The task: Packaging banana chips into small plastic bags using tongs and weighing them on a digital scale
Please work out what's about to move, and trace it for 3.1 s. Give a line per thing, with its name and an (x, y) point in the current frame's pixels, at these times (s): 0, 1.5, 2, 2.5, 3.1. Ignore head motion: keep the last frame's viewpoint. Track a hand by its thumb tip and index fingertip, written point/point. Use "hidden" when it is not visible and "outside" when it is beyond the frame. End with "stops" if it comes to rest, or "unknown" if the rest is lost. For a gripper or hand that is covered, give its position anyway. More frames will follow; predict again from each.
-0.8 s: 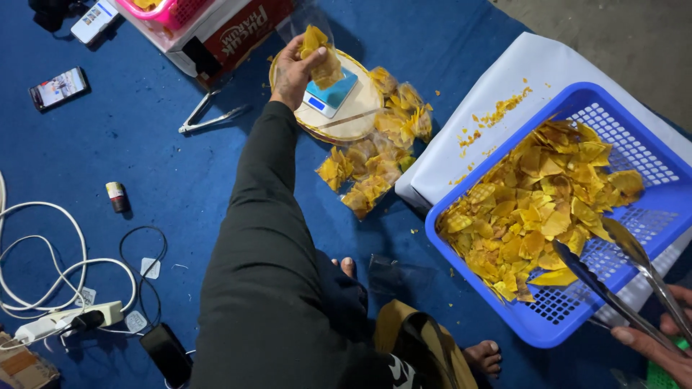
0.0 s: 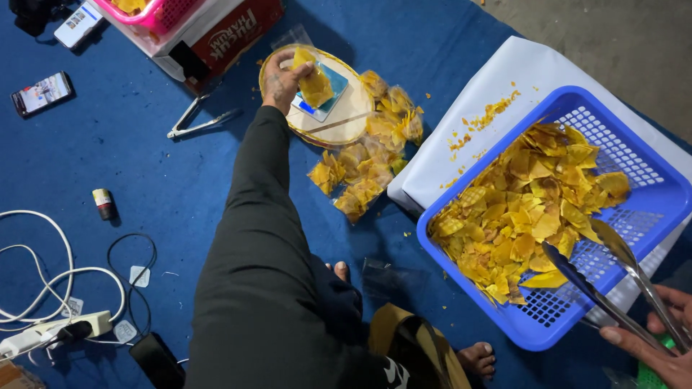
small clear plastic bag of banana chips: (311, 80) (321, 84) (321, 84) (321, 84) (343, 51)
metal serving tongs: (616, 281) (619, 275) (630, 269) (645, 262) (599, 252)
left hand: (312, 61)/(297, 52) (266, 61)/(253, 63) (293, 65)/(275, 71) (317, 72)/(302, 84) (324, 35)/(323, 42)

